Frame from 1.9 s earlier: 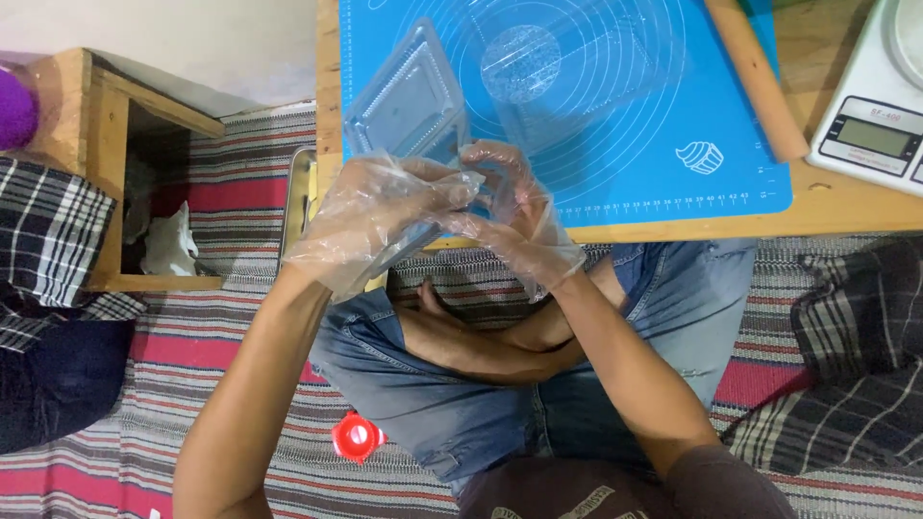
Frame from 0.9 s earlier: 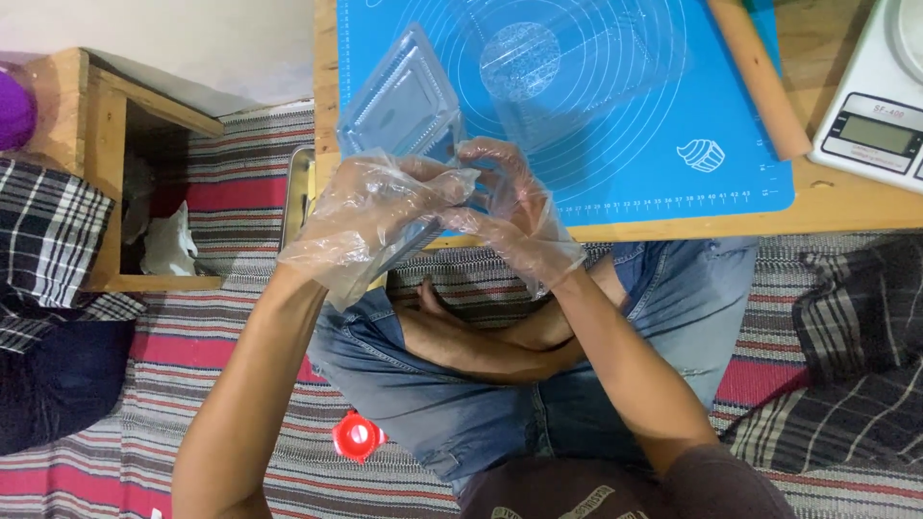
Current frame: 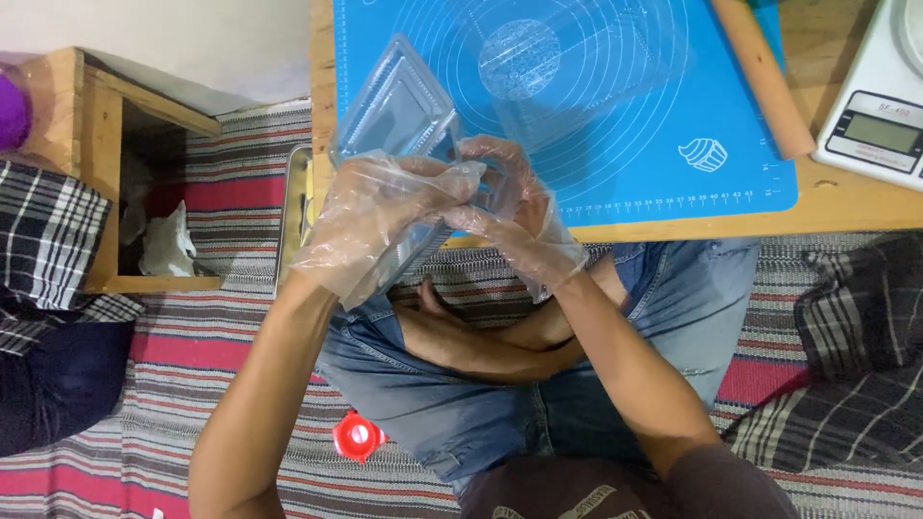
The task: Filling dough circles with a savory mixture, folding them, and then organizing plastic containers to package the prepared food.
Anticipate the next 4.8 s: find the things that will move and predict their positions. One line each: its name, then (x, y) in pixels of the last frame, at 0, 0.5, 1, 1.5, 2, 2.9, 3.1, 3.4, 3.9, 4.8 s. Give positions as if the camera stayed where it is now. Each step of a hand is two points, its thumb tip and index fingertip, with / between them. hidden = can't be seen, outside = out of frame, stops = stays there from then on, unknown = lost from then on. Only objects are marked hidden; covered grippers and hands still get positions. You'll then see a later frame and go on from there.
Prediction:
clear plastic clamshell container: hidden hidden hidden hidden hidden (311, 43) outside (540, 15) (606, 89) (606, 89)
clear plastic clamshell container: (407, 141) (407, 143) (402, 142) (397, 141) (392, 144) (367, 191) (367, 183) (369, 180) (371, 192) (305, 363)
left hand: (455, 188)/(445, 210) (453, 182)/(444, 204) (456, 177)/(449, 198) (452, 203)/(446, 222) (439, 198)/(437, 226) outside outside (588, 46)/(597, 17) (584, 403)/(567, 396) (264, 389)/(285, 407)
right hand: (448, 225)/(464, 155) (443, 221)/(463, 150) (438, 220)/(465, 143) (437, 233)/(450, 158) (441, 240)/(443, 179) (426, 240)/(426, 185) (428, 239)/(427, 189) (444, 238)/(440, 189) (433, 246)/(449, 228) (385, 394)/(370, 384)

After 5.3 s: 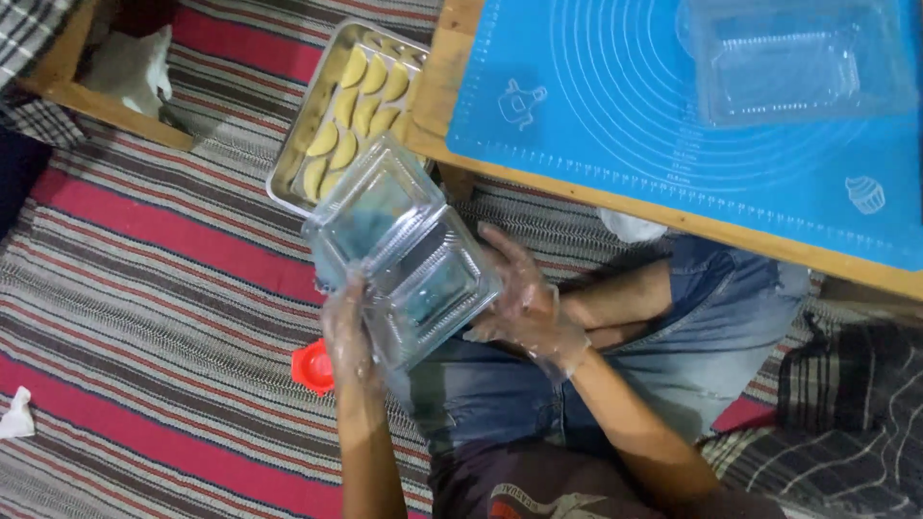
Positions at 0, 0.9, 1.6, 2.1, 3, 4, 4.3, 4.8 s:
clear plastic clamshell container: (401, 252) (524, 287) (596, 267) (602, 280) (612, 282) (580, 279) stops
left hand: (362, 260)/(381, 276) (544, 325)/(519, 354) (637, 311)/(617, 302) (616, 288)/(590, 299) (610, 263)/(575, 286) (587, 257)/(566, 274) (572, 233)/(566, 265) (558, 235)/(566, 271)
right hand: (474, 340)/(485, 228) (543, 354)/(571, 262) (577, 341)/(604, 244) (568, 344)/(601, 235) (585, 331)/(617, 219) (551, 324)/(583, 242) stops

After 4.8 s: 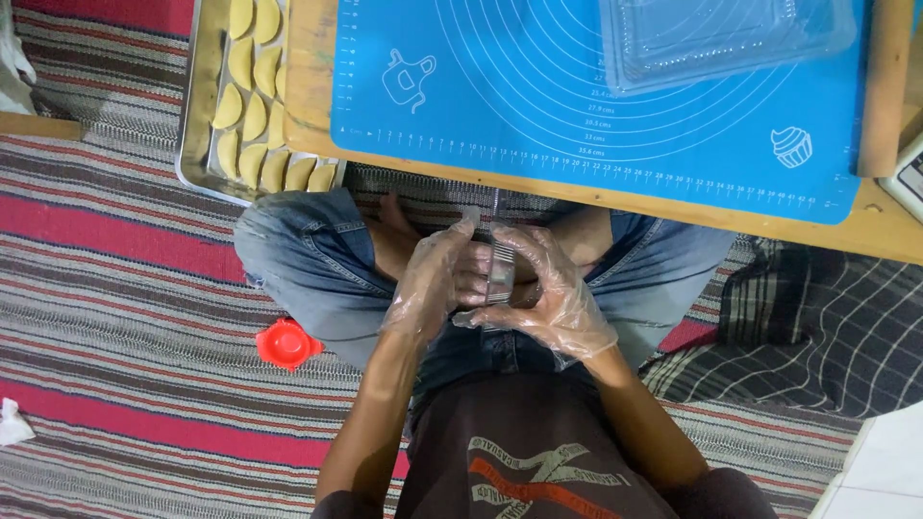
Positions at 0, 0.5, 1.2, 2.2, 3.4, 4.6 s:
clear plastic clamshell container: (499, 264) (499, 264) (498, 263) (499, 265) (477, 261) (490, 254)
left hand: (476, 215)/(494, 244) (472, 216)/(496, 245) (475, 212)/(497, 241) (501, 280)/(512, 262) (480, 277)/(484, 270) (486, 280)/(490, 264)
right hand: (477, 318)/(496, 227) (477, 317)/(496, 228) (478, 313)/(499, 223) (476, 318)/(501, 234) (476, 303)/(497, 226) (485, 301)/(508, 226)

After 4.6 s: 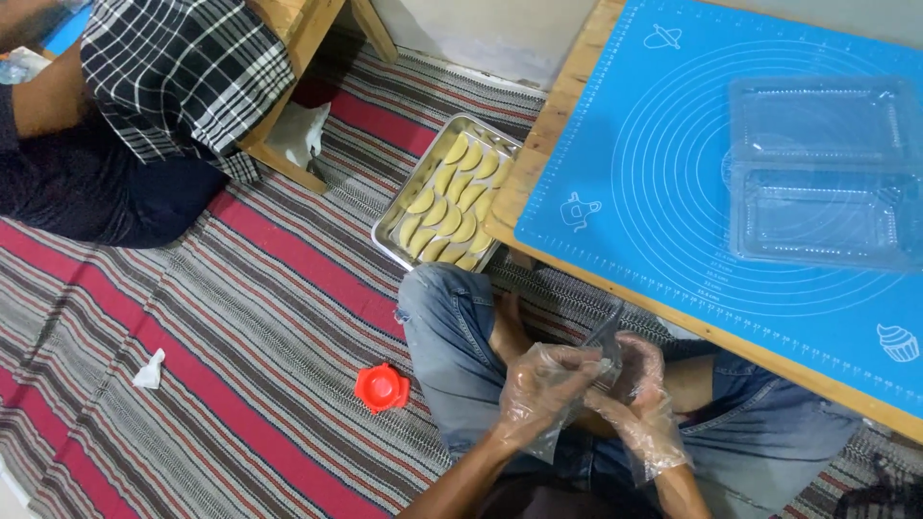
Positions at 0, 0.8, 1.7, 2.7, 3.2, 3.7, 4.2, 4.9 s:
clear plastic clamshell container: (822, 170) (822, 170) (822, 170) (822, 170) (823, 149) (823, 114) outside outside
clear plastic clamshell container: (822, 170) (822, 170) (822, 170) (822, 170) (823, 149) (823, 114) outside outside
clear plastic clamshell container: (601, 353) (627, 373) (638, 306) stops
clear plastic clamshell container: hidden (456, 354) (494, 190) (728, 128) (639, 143) (640, 163) (665, 174) (688, 180)
left hand: (601, 363)/(605, 355) (418, 314)/(414, 313) (468, 267)/(477, 274) (794, 191)/(800, 197) (677, 233)/(669, 233) (661, 247)/(671, 250) (683, 248)/(683, 258) (718, 246)/(691, 259)
right hand: (584, 394)/(620, 339) (687, 387)/(698, 368) (625, 360)/(638, 345) (853, 328)/(868, 330) (848, 241)/(829, 223) (766, 203)/(767, 179) (701, 253)/(723, 233) (689, 253)/(730, 229)

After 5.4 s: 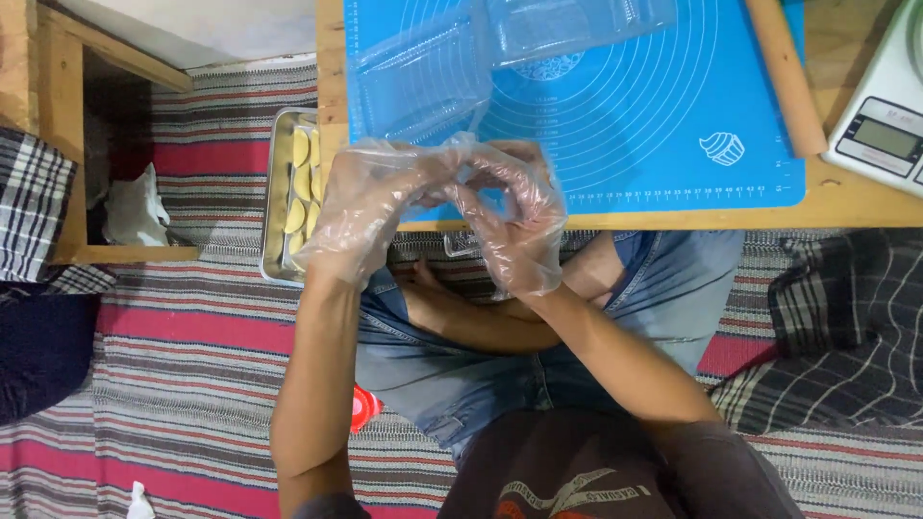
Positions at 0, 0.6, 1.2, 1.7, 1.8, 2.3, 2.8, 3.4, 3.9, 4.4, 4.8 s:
clear plastic clamshell container: (421, 101) (414, 104) (412, 101) (411, 102) (413, 102) (413, 102) (417, 125) (404, 125) (116, 175) (338, 121) (407, 104)
clear plastic clamshell container: hidden hidden hidden hidden hidden hidden hidden (440, 154) (474, 223) outside outside
left hand: (470, 157)/(455, 177) (459, 150)/(467, 159) (465, 147)/(469, 155) (467, 142)/(467, 147) (468, 143)/(467, 148) (478, 150)/(472, 150) (500, 187)/(487, 180) (420, 199)/(422, 191) (2, 308)/outside (429, 230)/(426, 255) (442, 209)/(461, 184)
right hand: (462, 193)/(481, 152) (454, 204)/(482, 174) (464, 198)/(475, 162) (461, 194)/(476, 153) (461, 194)/(473, 158) (460, 192)/(459, 170) (488, 203)/(490, 189) (501, 211)/(505, 203) (609, 216)/(594, 203) (691, 1)/(675, 12) (621, 27)/(631, 31)

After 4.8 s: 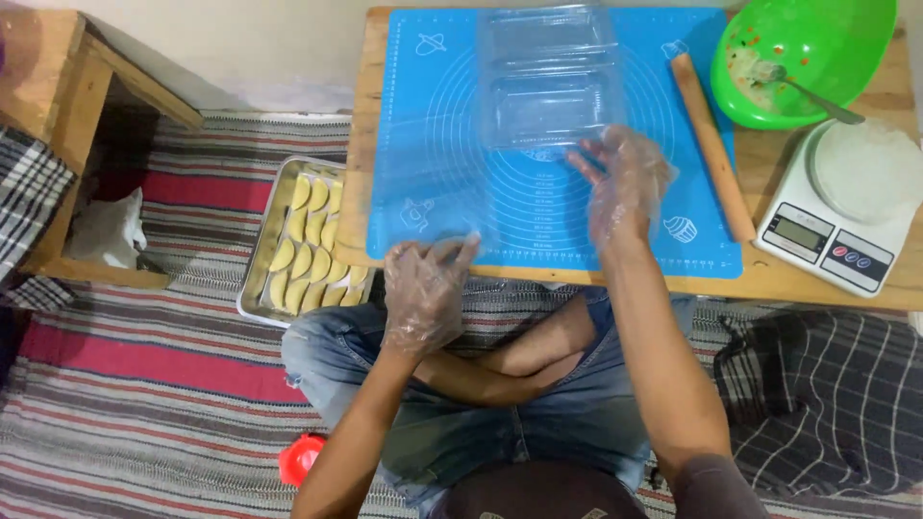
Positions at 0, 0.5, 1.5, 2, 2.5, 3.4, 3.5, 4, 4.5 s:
clear plastic clamshell container: (551, 78) (547, 74) (578, 97) stops
yellow half-moon dumpling: hidden (266, 290) (266, 290) (275, 282) (280, 281) (267, 280) (251, 275) (352, 192) (392, 203)
left hand: (458, 253)/(481, 232) (472, 263)/(465, 243) (227, 266)/(239, 276) (286, 281)/(269, 294) (284, 295)/(273, 289) (273, 285)/(267, 285) (257, 279)/(255, 280) (365, 196)/(353, 193) (404, 207)/(387, 204)
right hand: (609, 132)/(616, 136) (544, 154)/(529, 127) (512, 193)/(510, 177) (535, 192)/(534, 188) (524, 198)/(515, 191) (525, 193)/(517, 185) (528, 194)/(519, 185) (538, 197)/(535, 188) (546, 198)/(541, 196)

